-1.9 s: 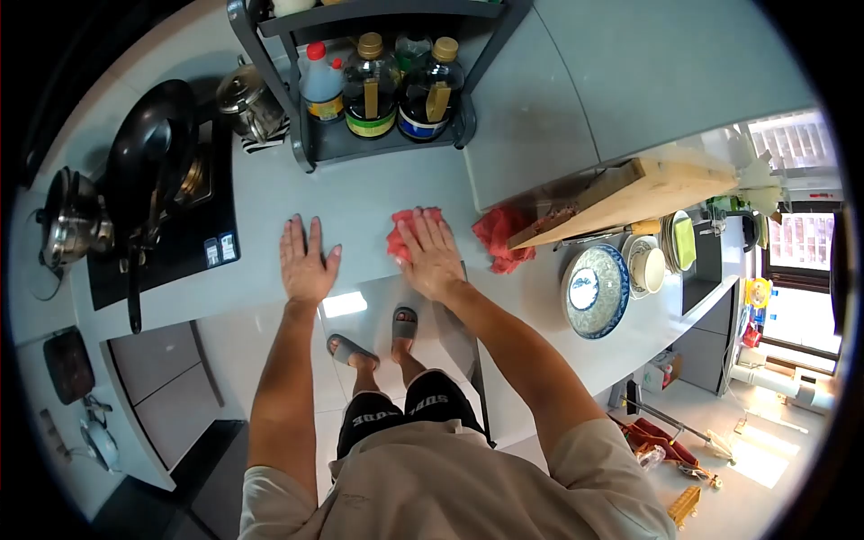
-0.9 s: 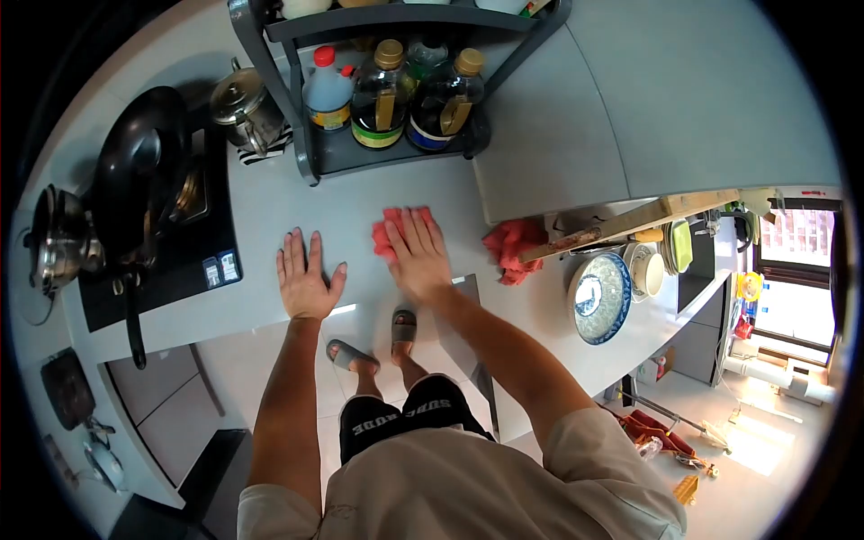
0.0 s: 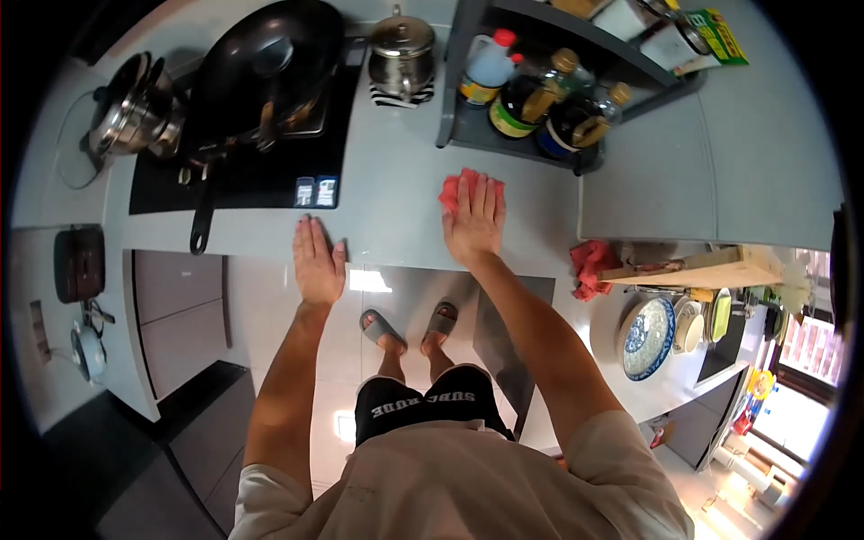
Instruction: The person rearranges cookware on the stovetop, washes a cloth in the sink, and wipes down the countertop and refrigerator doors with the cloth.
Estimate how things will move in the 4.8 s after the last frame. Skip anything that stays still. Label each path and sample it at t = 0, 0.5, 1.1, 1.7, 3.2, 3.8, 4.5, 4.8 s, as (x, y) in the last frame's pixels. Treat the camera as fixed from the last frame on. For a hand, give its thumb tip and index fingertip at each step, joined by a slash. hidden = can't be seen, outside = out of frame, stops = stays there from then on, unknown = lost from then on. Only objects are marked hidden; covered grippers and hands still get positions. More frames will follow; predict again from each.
red cleaning cloth: (471, 194) (413, 228) (393, 215) (317, 199) (188, 223) (165, 229) (150, 232) (126, 234)
left hand: (343, 246)/(318, 218) (333, 253)/(308, 222) (329, 257)/(308, 221) (275, 262)/(258, 241) (187, 261)/(181, 239) (154, 253)/(150, 235) (133, 262)/(126, 246) (125, 270)/(119, 254)
right hand: (447, 211)/(465, 178) (403, 256)/(402, 217) (391, 233)/(386, 203) (314, 223)/(308, 192) (186, 239)/(179, 216) (171, 243)/(161, 224) (152, 249)/(144, 230) (127, 249)/(120, 232)

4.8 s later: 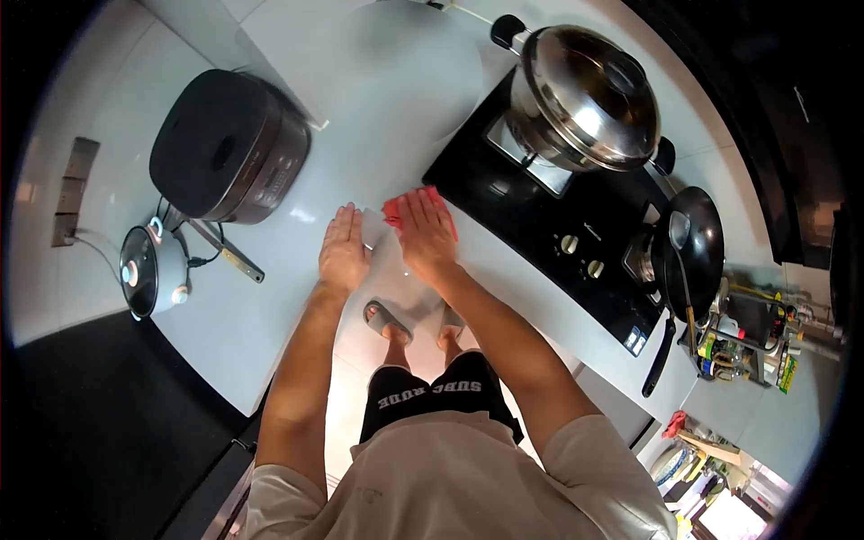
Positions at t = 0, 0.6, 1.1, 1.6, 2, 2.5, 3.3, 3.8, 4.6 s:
red cleaning cloth: (417, 212) (395, 135) (375, 154) (332, 190) (283, 240) (258, 277) (285, 264) (254, 320) (203, 329)
long-handled metal ladle: (219, 243) (219, 243) (219, 243) (219, 243) (213, 237) (210, 220) stops
left hand: (361, 244)/(355, 212) (353, 195)/(340, 164) (355, 186)/(335, 155) (299, 266)/(287, 246) (253, 277)/(228, 267) (223, 322)/(205, 309) (229, 363)/(217, 355) (244, 395)/(225, 393) (232, 389)/(216, 386)
right hand: (401, 230)/(405, 199) (375, 141)/(401, 117) (371, 176)/(368, 142) (327, 209)/(321, 176) (281, 261)/(272, 230) (257, 297)/(250, 269) (287, 282)/(275, 250) (260, 336)/(243, 309) (206, 344)/(195, 322)

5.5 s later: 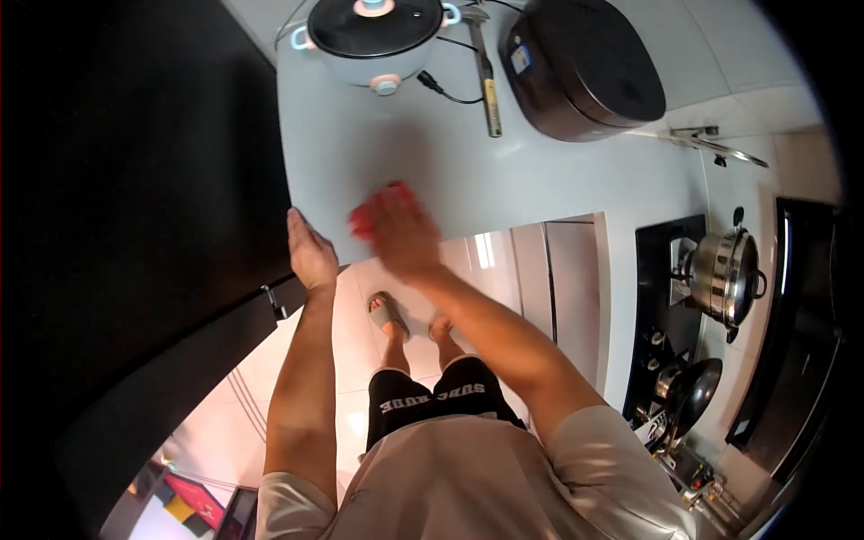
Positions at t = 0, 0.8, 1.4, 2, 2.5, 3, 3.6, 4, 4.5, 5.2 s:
red cleaning cloth: (382, 213) (307, 155) (486, 211) (579, 240) (482, 311) (290, 357) (127, 418) (147, 457) hidden hidden
left hand: (308, 227)/(292, 209) (303, 225)/(290, 210) (428, 254)/(426, 213) (494, 284)/(493, 244) (456, 319)/(445, 290) (251, 418)/(222, 405) (192, 430)/(153, 433) (134, 451)/(93, 463) (131, 464)/(90, 477) unknown
right hand: (373, 234)/(372, 202) (302, 177)/(299, 145) (470, 235)/(477, 203) (575, 235)/(575, 214) (503, 301)/(482, 283) (306, 338)/(276, 331) (125, 452)/(100, 372) (153, 465)/(111, 435) unknown

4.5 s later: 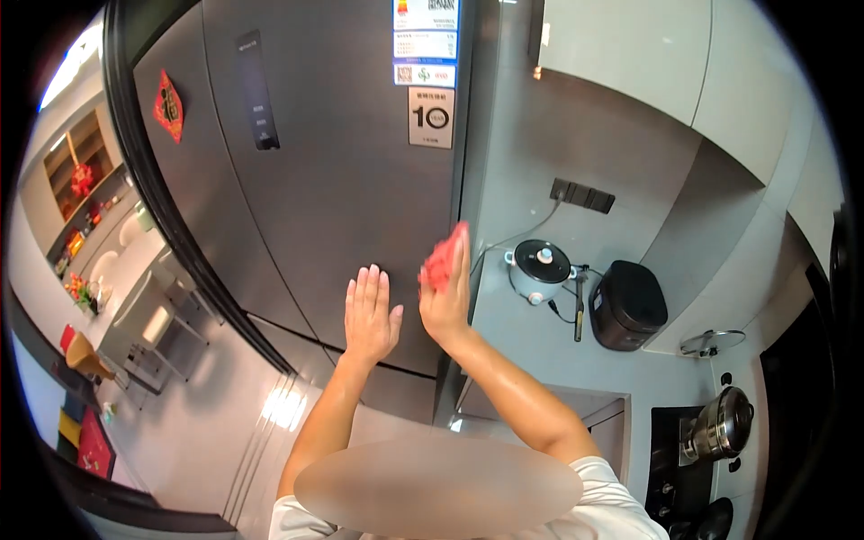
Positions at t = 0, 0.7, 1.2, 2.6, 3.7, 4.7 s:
red cleaning cloth: (444, 258) (385, 249) (339, 245) (289, 207) (278, 242) (364, 282)
left hand: (398, 308)/(383, 274) (336, 290)/(319, 250) unknown
right hand: (426, 270)/(462, 236) (372, 269)/(361, 230) (335, 270)/(308, 236) (283, 219)/(281, 189) (276, 252)/(267, 223) (352, 277)/(363, 264)

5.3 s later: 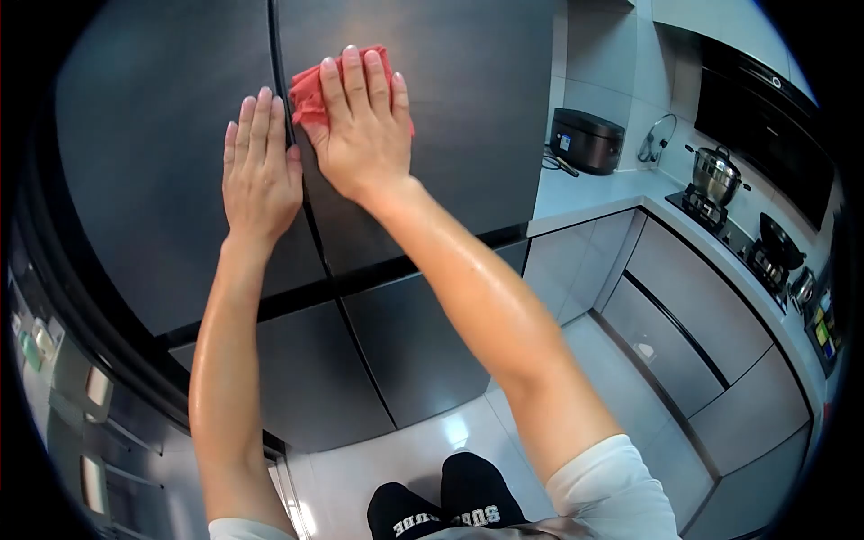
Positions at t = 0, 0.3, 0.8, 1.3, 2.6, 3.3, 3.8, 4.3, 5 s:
red cleaning cloth: (347, 92) (517, 92) (323, 145) (520, 155) (348, 178) (129, 97) (186, 98) (103, 235) (218, 233)
left hand: (287, 144)/(278, 97) (293, 150)/(282, 101) (268, 181)/(269, 135) (295, 234)/(291, 192) (296, 265)/(290, 220) (215, 264)/(182, 228) (195, 303)/(162, 273) (186, 330)/(156, 306) (165, 351)/(142, 324)
right hand: (306, 123)/(332, 59) (493, 96)/(534, 74) (286, 181)/(295, 122) (496, 157)/(532, 130) (332, 201)/(331, 154) (114, 114)/(123, 68) (162, 128)/(186, 67) (97, 270)/(82, 226) (191, 244)/(207, 196)

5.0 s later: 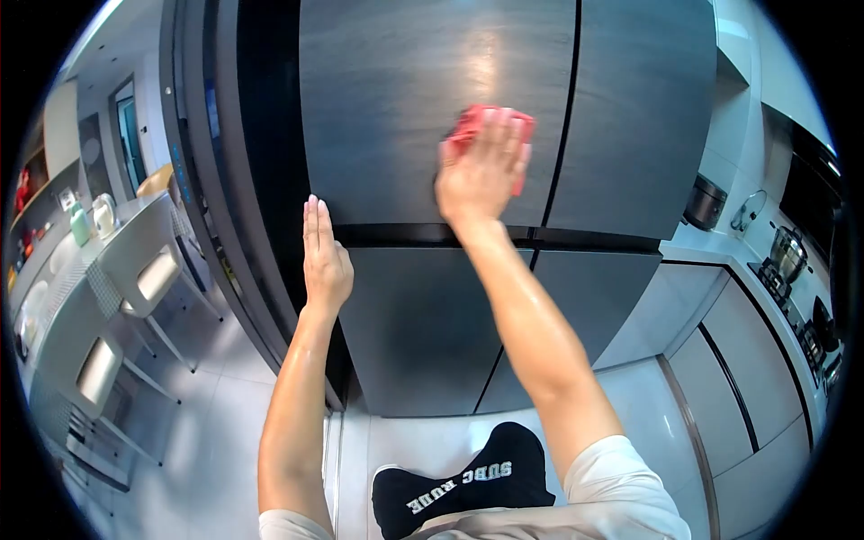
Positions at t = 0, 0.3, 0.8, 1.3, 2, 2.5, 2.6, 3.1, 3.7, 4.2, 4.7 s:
red cleaning cloth: (487, 144) (348, 190) (542, 199) (544, 184) (566, 238) (647, 266) (647, 264) (611, 277) (467, 280) (482, 261) (480, 253)
left hand: (328, 243)/(321, 202) (329, 254)/(315, 219) (381, 241)/(368, 205) (457, 228)/(451, 189) (542, 221)/(545, 185) (487, 291)/(476, 259) (485, 302)/(475, 272) (481, 313)/(472, 282) (448, 323)/(434, 292) (413, 322)/(390, 295) (400, 334)/(377, 308)
right hand: (444, 143)/(495, 110) (332, 216)/(328, 173) (505, 203)/(546, 173) (519, 201)/(542, 162) (555, 251)/(559, 223) (633, 269)/(659, 256) (626, 267)/(657, 257) (594, 283)/(615, 264) (456, 297)/(457, 268) (457, 273)/(484, 246) (460, 264)/(486, 238)

